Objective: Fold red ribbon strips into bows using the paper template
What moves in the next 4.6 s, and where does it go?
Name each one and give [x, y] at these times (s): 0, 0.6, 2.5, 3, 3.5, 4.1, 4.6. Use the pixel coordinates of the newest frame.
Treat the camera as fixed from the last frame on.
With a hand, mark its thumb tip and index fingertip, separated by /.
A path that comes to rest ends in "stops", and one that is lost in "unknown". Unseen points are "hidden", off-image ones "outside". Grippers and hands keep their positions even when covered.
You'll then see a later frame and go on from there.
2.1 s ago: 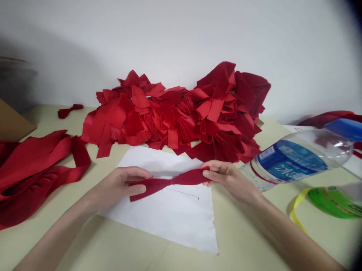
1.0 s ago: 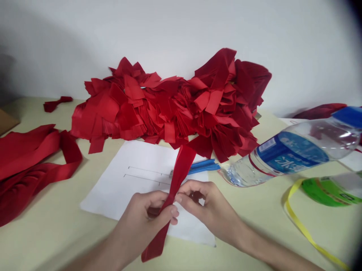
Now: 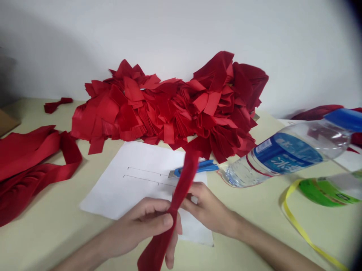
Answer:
red ribbon bow with pinched centre: [173, 210] [173, 182] [338, 166] stops
flat red ribbon strip: hidden hidden [1, 152] [40, 149] [100, 145] [184, 171] [170, 165]
left hand: [176, 216]/[178, 235] [152, 194]/[156, 193] [30, 157]/[13, 159] unknown
right hand: [174, 198]/[174, 207] [201, 171]/[203, 173] unknown

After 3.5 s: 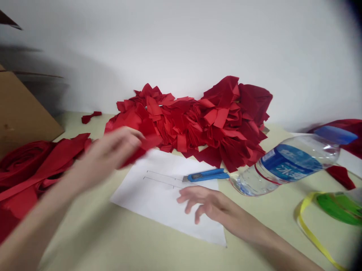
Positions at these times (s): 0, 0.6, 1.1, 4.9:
flat red ribbon strip: [139, 148] [199, 174] [185, 170] [199, 219]
left hand: [133, 142]/[133, 154] [163, 188]/[163, 187] [150, 171]/[151, 173] [191, 206]/[193, 213]
right hand: [202, 203]/[182, 196] [244, 153]/[237, 150] [230, 170]/[228, 165] [283, 153]/[287, 139]

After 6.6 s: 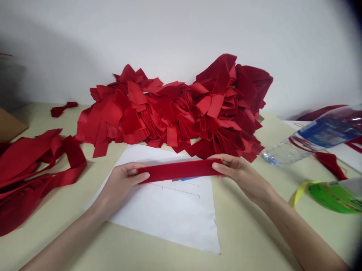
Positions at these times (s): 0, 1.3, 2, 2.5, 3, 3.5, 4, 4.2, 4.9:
flat red ribbon strip: [180, 170] [183, 169] [181, 168] [184, 194] [184, 207] [188, 206] [184, 206] stops
left hand: [151, 173]/[150, 169] [152, 177]/[152, 167] [149, 174]/[144, 179] [162, 196]/[164, 192] [166, 213]/[152, 213] [146, 198]/[145, 206] [167, 200]/[171, 203] [168, 200]/[171, 206] [168, 201]/[169, 206]
right hand: [212, 164]/[208, 161] [221, 157]/[222, 161] [218, 157]/[226, 163] [209, 171]/[207, 173] [201, 194]/[201, 197] [230, 211]/[227, 211] [206, 210]/[209, 214] [205, 209]/[207, 213] [203, 209]/[206, 213]

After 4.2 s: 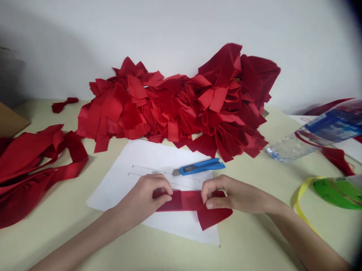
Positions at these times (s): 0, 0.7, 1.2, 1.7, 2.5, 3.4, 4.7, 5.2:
flat red ribbon strip: [186, 201] [185, 201] [185, 201] [184, 200] [178, 201] [176, 201] [183, 200] [177, 202]
left hand: [169, 195]/[172, 200] [169, 195]/[170, 200] [169, 194]/[170, 201] [169, 208]/[175, 209] [167, 205]/[173, 194] [168, 206]/[176, 198] [173, 198]/[174, 208] [175, 198]/[175, 207]
right hand: [206, 203]/[209, 207] [204, 203]/[207, 207] [205, 202]/[208, 207] [205, 203]/[208, 207] [185, 189]/[184, 195] [183, 192]/[179, 195] [211, 197]/[206, 203] [210, 205]/[203, 202]

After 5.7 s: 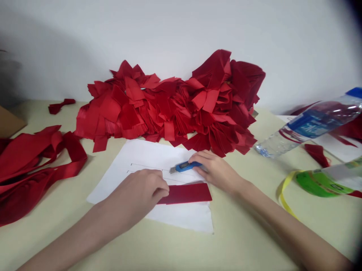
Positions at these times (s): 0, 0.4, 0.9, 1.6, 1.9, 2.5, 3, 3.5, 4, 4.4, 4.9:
flat red ribbon strip: [175, 194] [173, 189] [172, 189] [173, 190] [174, 190] [176, 193] [176, 193] [174, 188] [161, 193] [163, 187] [166, 182]
left hand: [163, 185]/[160, 203] [164, 179]/[176, 179] [167, 180]/[179, 181] [170, 178]/[177, 189] [168, 179]/[170, 188] [173, 180]/[172, 189] [176, 182]/[179, 191] [172, 176]/[173, 186] [158, 214]/[165, 203] [154, 202]/[161, 199] [159, 185]/[163, 193]
right hand: [197, 165]/[189, 163] [184, 193]/[183, 188] [181, 195]/[180, 192] [182, 194]/[181, 200] [182, 195]/[181, 201] [181, 185]/[177, 185] [181, 183]/[180, 187] [181, 183]/[180, 181] [199, 187]/[195, 172] [198, 198]/[191, 189] [176, 199]/[175, 191]

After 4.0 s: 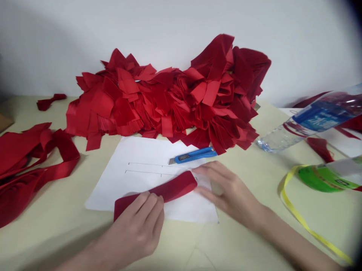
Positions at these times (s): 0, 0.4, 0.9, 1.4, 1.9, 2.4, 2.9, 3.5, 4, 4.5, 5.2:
flat red ribbon strip: [158, 193] [160, 186] [164, 182] [162, 182] [163, 180] [163, 180] [161, 180] [161, 180] [162, 179] [162, 187] [163, 190]
left hand: [155, 215]/[163, 204] [150, 203]/[159, 199] [156, 185]/[161, 193] [154, 181]/[158, 194] [155, 174]/[156, 181] [155, 175]/[156, 179] [153, 176]/[156, 184] [153, 184]/[154, 192] [154, 181]/[156, 187] [155, 182]/[149, 195] [154, 196]/[157, 197]
right hand: [198, 187]/[193, 171] [197, 198]/[190, 189] [174, 200]/[173, 190] [165, 186]/[163, 190] [171, 176]/[167, 182] [170, 176]/[170, 178] [168, 177]/[166, 182] [170, 184]/[169, 185] [169, 181]/[171, 184] [169, 184]/[165, 186] [171, 191]/[173, 195]

